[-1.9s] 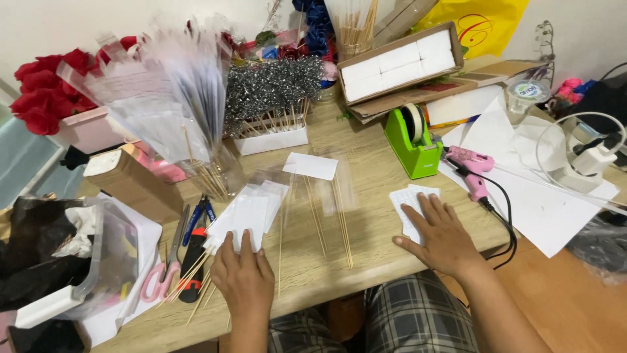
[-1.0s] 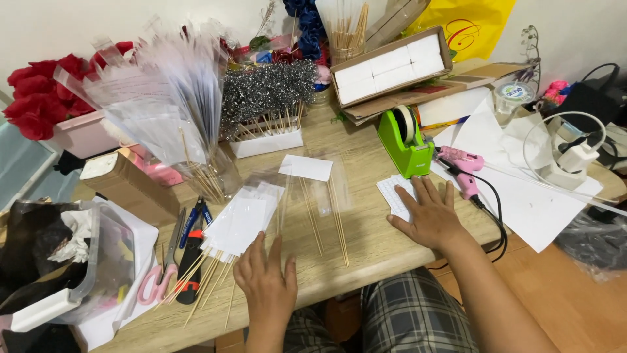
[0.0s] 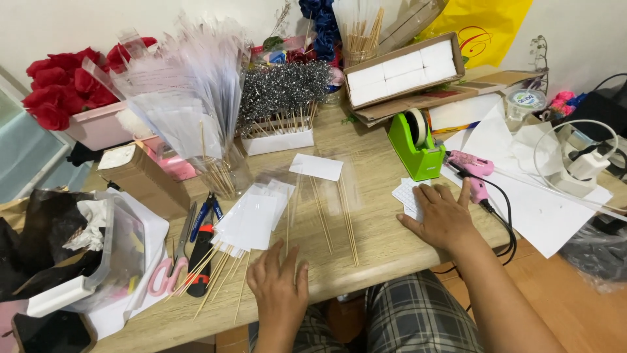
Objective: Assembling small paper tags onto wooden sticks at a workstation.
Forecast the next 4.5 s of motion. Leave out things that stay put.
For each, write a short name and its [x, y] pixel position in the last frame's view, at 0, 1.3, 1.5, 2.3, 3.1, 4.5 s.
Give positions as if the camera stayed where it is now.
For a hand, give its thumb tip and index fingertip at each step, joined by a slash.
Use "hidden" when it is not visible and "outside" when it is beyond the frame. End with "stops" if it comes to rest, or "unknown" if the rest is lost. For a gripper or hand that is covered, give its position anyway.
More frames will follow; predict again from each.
white paper tag with printed text: [316, 167] [316, 167] [316, 167] [326, 173] [416, 178] [383, 241]
wooden stick with clear sleeve: [288, 226] [288, 226] [288, 226] [295, 223] [287, 280] [269, 317]
left hand: [306, 266]/[298, 249] [450, 236]/[430, 210] [430, 247]/[412, 218] [286, 252]/[289, 225] [285, 280]/[293, 277] [263, 311]/[270, 299]
right hand: [398, 215]/[416, 187] [415, 174]/[441, 133] [407, 167]/[435, 132] [352, 175]/[347, 165] [451, 200]/[468, 186] [424, 239]/[427, 228]

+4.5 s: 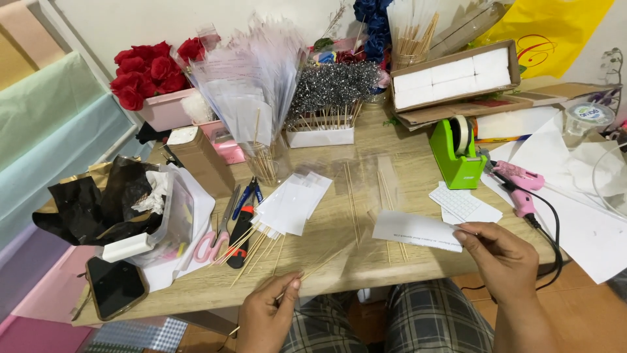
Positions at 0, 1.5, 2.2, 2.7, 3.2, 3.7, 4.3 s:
white paper tag with printed text: [417, 231] [425, 244] [416, 272] [416, 274] [392, 276] [391, 272] [386, 277]
wooden stick with clear sleeve: [312, 272] [321, 282] [331, 290] [334, 293] [346, 293] stops
left hand: [297, 282]/[303, 274] [308, 292]/[315, 282] [315, 298]/[321, 288] [316, 301]/[322, 291] [335, 297]/[340, 286] [333, 295]/[340, 285] [336, 297]/[339, 293]
right hand: [459, 237]/[463, 227] [466, 246]/[471, 234] [458, 265]/[456, 252] [460, 267]/[457, 255] [438, 273]/[441, 249] [441, 277]/[441, 257] [443, 289]/[436, 261]

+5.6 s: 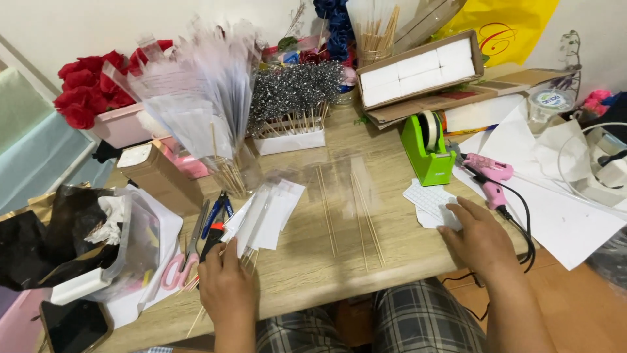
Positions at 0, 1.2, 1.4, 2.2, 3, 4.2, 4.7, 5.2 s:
white paper tag with printed text: [257, 218] [267, 229] stops
wooden stick with clear sleeve: [238, 247] [247, 262] stops
white paper tag: [432, 202] [441, 199] [441, 200] [445, 203] [444, 200] [460, 216] [446, 199] [477, 256]
wooden stick with clear sleeve: [326, 208] [328, 205] [329, 203] [331, 200] [300, 257] [297, 266] [297, 266] [301, 254]
left hand: [241, 263]/[235, 241] [323, 253]/[325, 248] [328, 236]/[327, 245] [317, 235]/[313, 240] [279, 293]/[285, 270] [450, 274]/[431, 229] [461, 237]/[429, 207] [316, 251]/[283, 234]
right hand: [443, 228]/[450, 204] [466, 212]/[457, 210] [463, 212]/[454, 211] [466, 216]/[457, 215] [474, 216]/[480, 211] [439, 165]/[463, 159] [421, 160]/[458, 162] [483, 203]/[475, 192]

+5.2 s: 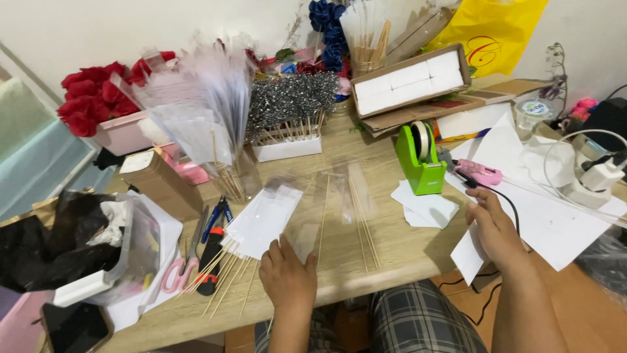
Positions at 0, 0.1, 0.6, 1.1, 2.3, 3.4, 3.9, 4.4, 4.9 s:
white paper tag: [469, 255] [454, 261] [432, 240] [419, 221] [402, 236] [400, 240] [391, 253] [393, 254] [393, 260]
wooden stick with clear sleeve: [298, 255] [296, 254] [294, 262] [281, 277] [241, 311] [262, 297] [259, 302] [258, 309] [263, 311]
left hand: [314, 254]/[281, 237] [306, 262]/[287, 251] [286, 281]/[294, 255] [287, 269]/[273, 257] [252, 288]/[250, 286] [268, 297]/[273, 290] [269, 297]/[273, 291] [271, 301]/[270, 294] [275, 300]/[274, 292]
right hand: [475, 205]/[467, 194] [465, 216]/[454, 220] [454, 232]/[460, 198] [440, 225]/[453, 200] [437, 240]/[449, 232] [434, 240]/[446, 237] [422, 251]/[431, 247] [423, 250]/[428, 237] [422, 253]/[428, 240]

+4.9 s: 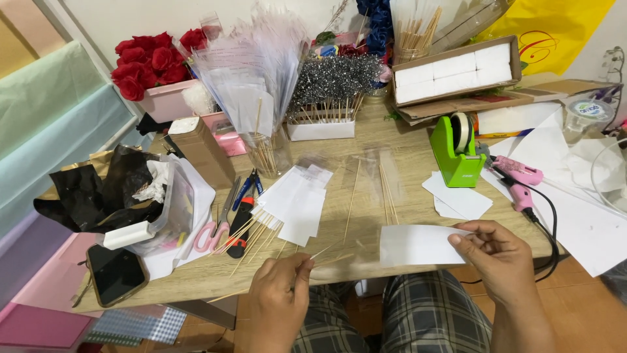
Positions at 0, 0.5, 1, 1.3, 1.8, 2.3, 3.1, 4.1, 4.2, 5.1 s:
white paper tag: [423, 245] [425, 247] [420, 250] [426, 250] [439, 251] [463, 254] [442, 247] [426, 242] [427, 244] [433, 247]
wooden stick with clear sleeve: [312, 264] [316, 262] [321, 263] [318, 263] [323, 272] [342, 275] [328, 267] [321, 259] [323, 260] [331, 268]
left hand: [310, 264]/[309, 259] [314, 266]/[313, 259] [320, 268]/[318, 265] [315, 269]/[314, 264] [316, 276]/[321, 273] [328, 281]/[339, 276] [320, 274]/[326, 263] [311, 266]/[316, 260] [312, 266]/[320, 259] [322, 270]/[326, 264]
right hand: [454, 242]/[461, 230] [455, 240]/[462, 229] [451, 246]/[456, 235] [458, 245]/[464, 235] [474, 248]/[482, 241] [505, 251]/[514, 246] [478, 242]/[486, 232] [459, 237]/[464, 229] [460, 238]/[465, 230] [471, 240]/[478, 237]

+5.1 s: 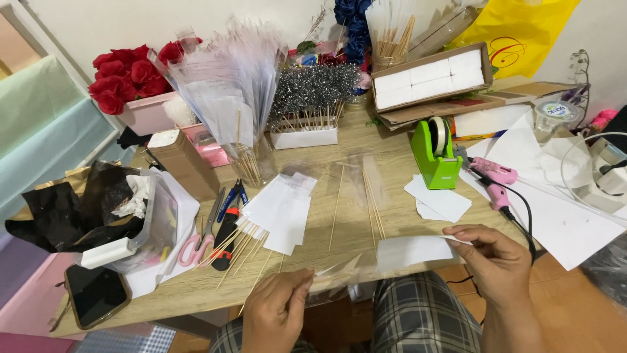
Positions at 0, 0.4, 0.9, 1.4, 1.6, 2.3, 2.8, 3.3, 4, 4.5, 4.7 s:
white paper tag: [416, 251] [422, 243] [423, 224] [402, 236] [402, 245] [423, 215] [422, 214] [416, 220] [402, 229] [363, 249] [363, 243]
wooden stick with clear sleeve: [315, 277] [316, 278] [314, 272] [311, 269] [307, 273] [304, 268] [304, 269] [306, 268] [299, 267] [287, 273] [289, 273]
left hand: [306, 281]/[310, 274] [312, 280]/[313, 270] [310, 269]/[312, 260] [308, 266]/[308, 256] [306, 266]/[304, 260] [296, 265]/[298, 259] [297, 265]/[296, 258] [300, 265]/[299, 258] [297, 265]/[294, 257] [288, 268]/[278, 265] [290, 269]/[280, 267]
right hand: [452, 243]/[458, 239] [461, 240]/[468, 238] [462, 230]/[475, 227] [438, 237]/[446, 231] [433, 239]/[439, 229] [454, 228]/[468, 216] [451, 227]/[464, 214] [448, 232]/[461, 219] [441, 237]/[447, 233] [395, 251]/[394, 242] [393, 247]/[388, 239]

